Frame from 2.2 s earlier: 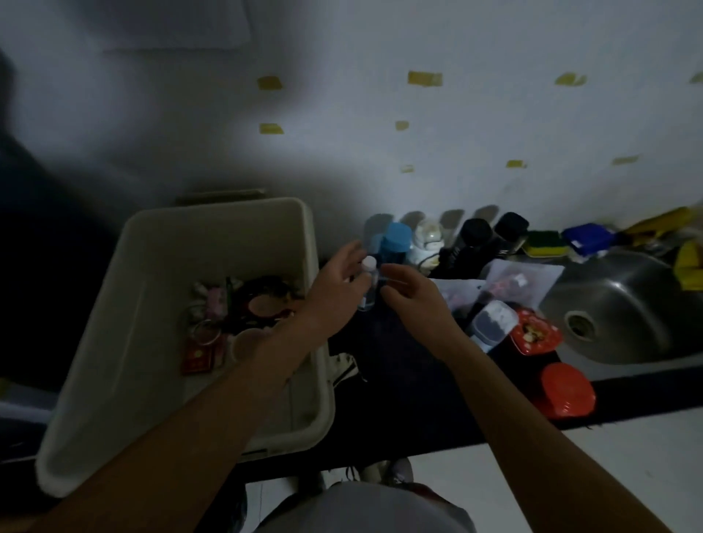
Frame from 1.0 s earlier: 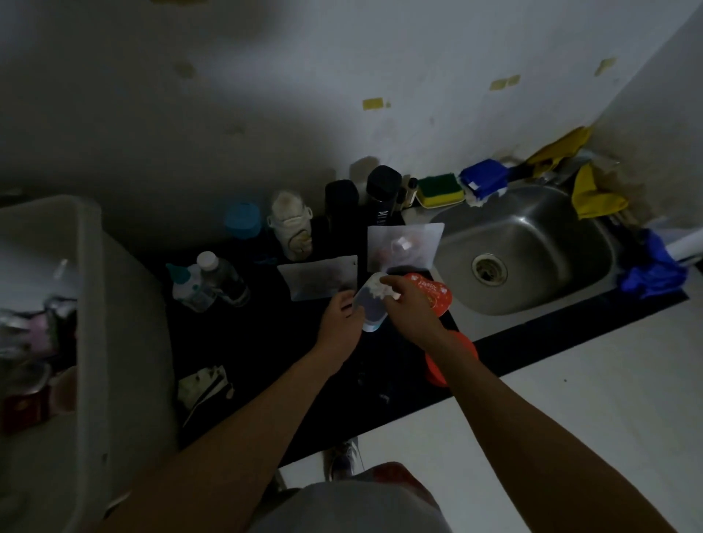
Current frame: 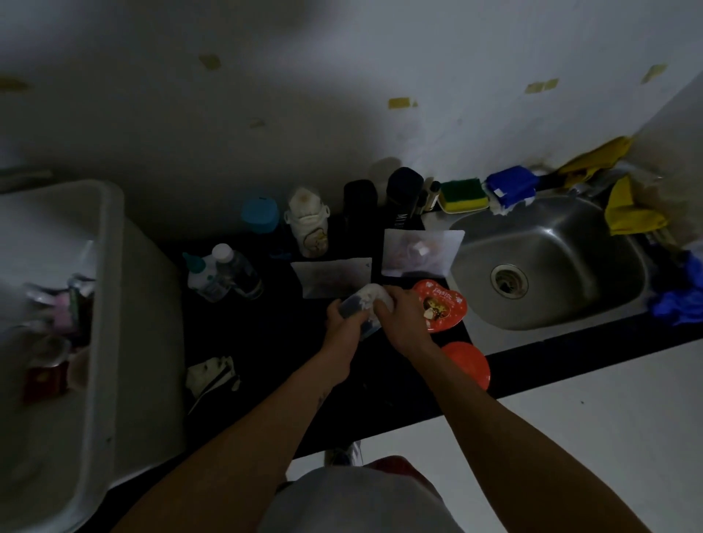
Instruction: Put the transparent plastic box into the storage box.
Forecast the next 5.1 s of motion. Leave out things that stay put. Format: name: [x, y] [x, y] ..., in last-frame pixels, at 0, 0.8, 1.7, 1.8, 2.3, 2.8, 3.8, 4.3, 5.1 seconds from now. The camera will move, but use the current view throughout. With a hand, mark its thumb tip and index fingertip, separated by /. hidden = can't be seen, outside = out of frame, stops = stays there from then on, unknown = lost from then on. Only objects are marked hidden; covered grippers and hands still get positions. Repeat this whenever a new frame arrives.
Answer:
small transparent plastic box with white contents: [366, 307] [277, 301] outside outside outside [11, 440] [31, 421] [35, 418] [42, 420]
left hand: [366, 310]/[343, 301] [261, 297]/[254, 283] outside outside outside outside outside/[18, 428] [6, 448]/[23, 424] outside
right hand: [375, 302]/[376, 294] [287, 280]/[305, 282] outside outside outside outside/[16, 432] outside/[29, 421] [11, 426]/[37, 413] outside

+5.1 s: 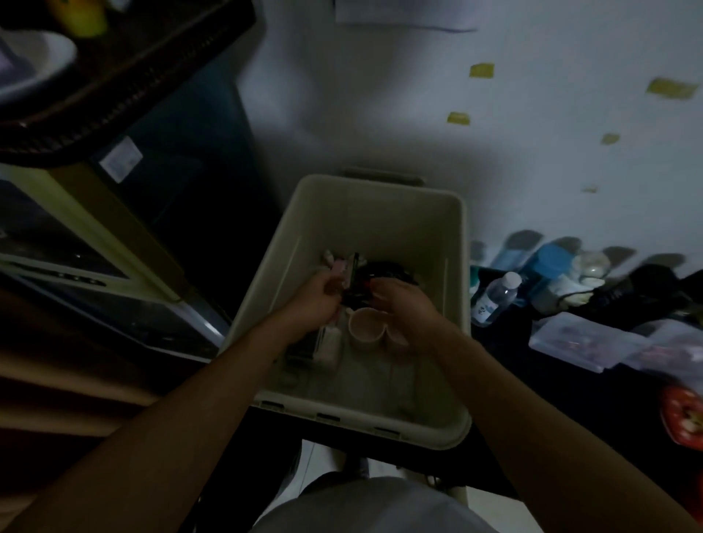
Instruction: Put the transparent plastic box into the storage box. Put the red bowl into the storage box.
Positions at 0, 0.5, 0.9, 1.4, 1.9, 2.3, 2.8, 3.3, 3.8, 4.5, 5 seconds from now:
round red bowl: hidden outside outside outside outside outside outside [604, 328] [471, 267] [396, 243] [371, 293]
left hand: [343, 296]/[354, 286] [458, 259]/[471, 239] [595, 309]/[607, 286] [702, 423]/outside outside outside outside [626, 318]/[590, 306] [473, 260]/[447, 247] [381, 271]/[383, 213] [361, 288]/[353, 267]
right hand: [375, 287]/[365, 286] [519, 253]/[503, 241] [645, 311]/[627, 295] outside outside outside outside [658, 317]/[641, 325] [504, 252]/[511, 248] [394, 280]/[426, 222] [372, 286]/[389, 275]

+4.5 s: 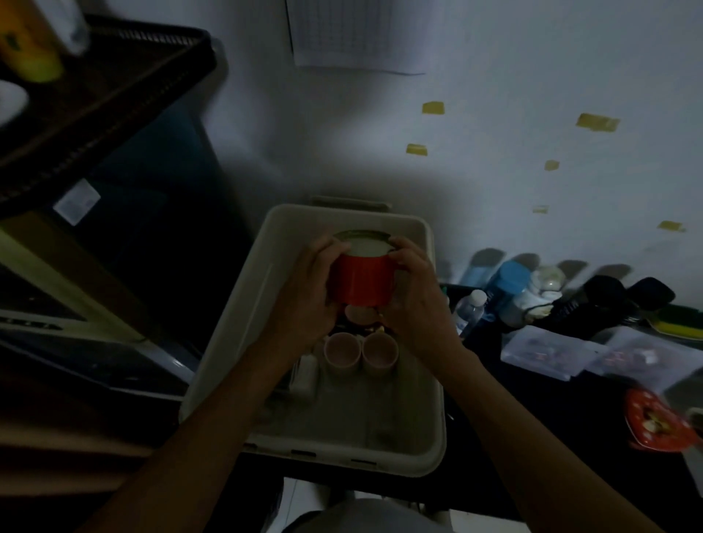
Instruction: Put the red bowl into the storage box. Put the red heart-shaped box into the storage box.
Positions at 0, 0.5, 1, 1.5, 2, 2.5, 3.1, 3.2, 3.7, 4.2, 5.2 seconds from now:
round red bowl: [362, 270] [342, 320] [334, 363] [334, 390] stops
left hand: [349, 299]/[346, 244] [332, 316]/[324, 294] [324, 350]/[325, 349] [329, 374]/[327, 373] [322, 393]/[327, 383] [323, 382]/[334, 374] [350, 321]/[358, 315] [365, 310]/[374, 301] [511, 300]/[530, 292] [633, 363]/[649, 358] [672, 431]/[647, 403]
right hand: [362, 307]/[388, 250] [342, 313]/[360, 300] [335, 344]/[346, 348] [328, 369]/[335, 379] [336, 391]/[342, 389] [328, 396]/[330, 391] [366, 324]/[364, 316] [385, 312]/[386, 299] [552, 320]/[543, 304] [677, 385]/[673, 370] [654, 423]/[685, 426]

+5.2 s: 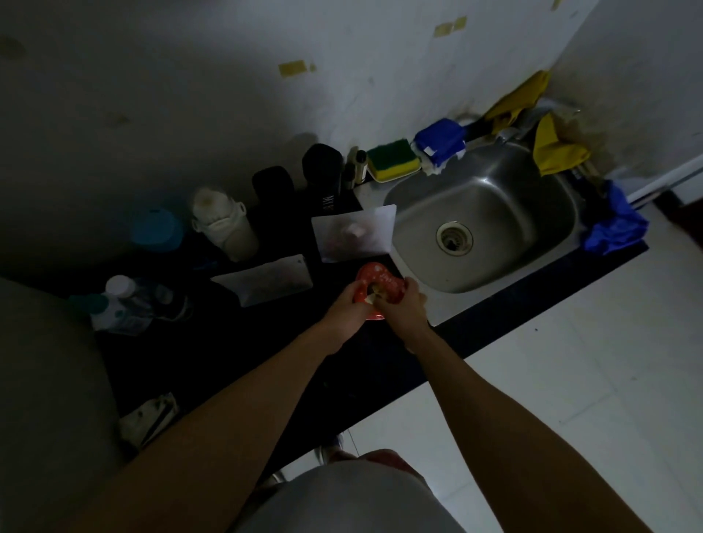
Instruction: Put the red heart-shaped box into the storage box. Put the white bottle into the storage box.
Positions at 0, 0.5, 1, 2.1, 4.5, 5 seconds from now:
red heart-shaped box: [378, 289] [332, 269] [89, 278] outside [46, 492] [46, 492]
left hand: [377, 305]/[365, 280] [316, 285]/[307, 257] outside outside outside outside
right hand: [369, 300]/[402, 279] [323, 285]/[340, 281] [39, 313]/[115, 260] outside outside outside

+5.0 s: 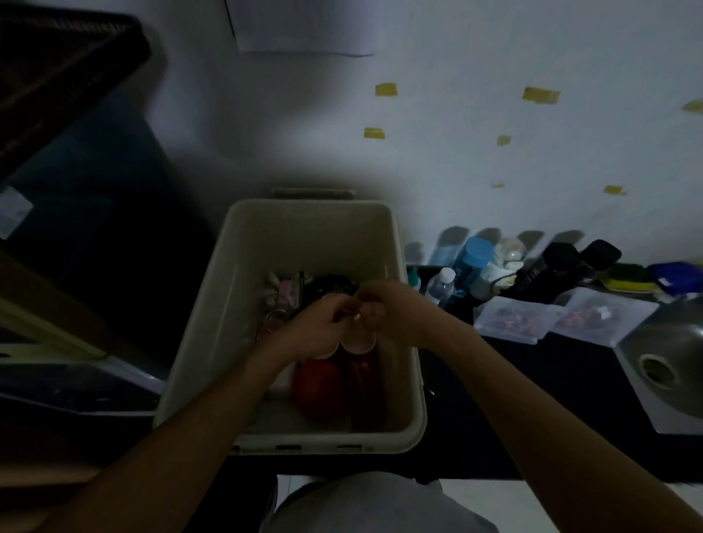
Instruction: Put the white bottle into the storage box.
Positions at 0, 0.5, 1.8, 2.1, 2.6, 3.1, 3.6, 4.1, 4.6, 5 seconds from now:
white bottle with teal cap: [414, 280] hidden [436, 288] [427, 294] [426, 297] [470, 259] [451, 231] [323, 303] [292, 383] [282, 414]
left hand: [359, 317]/[369, 307] [443, 286]/[459, 271] [446, 303]/[436, 279] [440, 312]/[432, 291] [442, 311]/[421, 289] [472, 277]/[454, 252] [448, 247]/[438, 226] [318, 315]/[316, 287] [278, 403]/[290, 370] [266, 421]/[281, 393]
right hand: [361, 314]/[355, 299] [455, 300]/[449, 286] [427, 273]/[417, 257] [420, 282]/[410, 275] [426, 293]/[412, 282] [489, 248]/[481, 240] [479, 216]/[478, 201] [345, 296]/[340, 278] [308, 390]/[306, 368] [298, 421]/[297, 408]

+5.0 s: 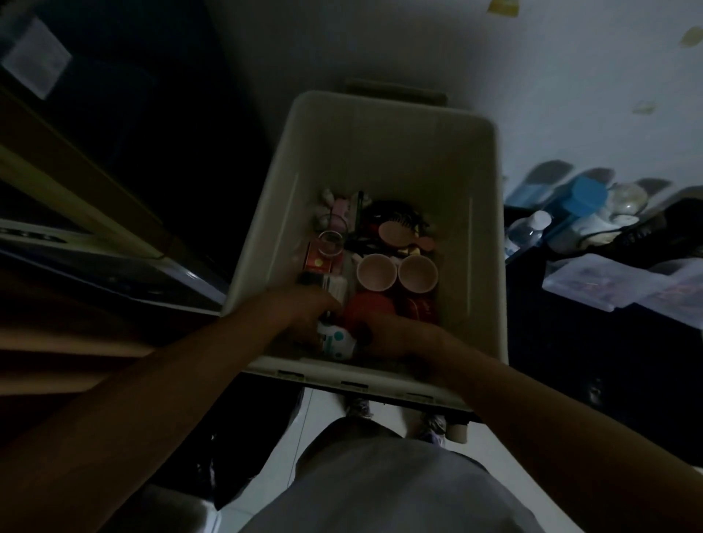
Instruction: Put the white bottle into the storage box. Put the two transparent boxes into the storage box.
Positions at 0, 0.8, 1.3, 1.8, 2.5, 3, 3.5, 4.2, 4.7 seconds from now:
white bottle with teal cap: [333, 341] [323, 344] [315, 343] stops
flat translucent box with pink contents: [600, 281] [600, 281] [600, 281] [600, 281] [600, 281] [605, 282] [603, 285] [615, 205] [455, 150]
left hand: [320, 347]/[335, 322] [311, 347]/[322, 329] [332, 328]/[327, 321] [406, 269]/[406, 260] [658, 277]/[644, 259] [651, 299]/[644, 279] [643, 294]/[624, 271] [655, 186]/[677, 176] [445, 149]/[441, 149]
right hand: [353, 353]/[350, 338] [354, 347]/[346, 341] [359, 335]/[355, 334] [427, 269]/[411, 260] [663, 266]/[643, 251] [645, 285]/[638, 260] [659, 268]/[666, 273] outside [526, 164]/[521, 144]

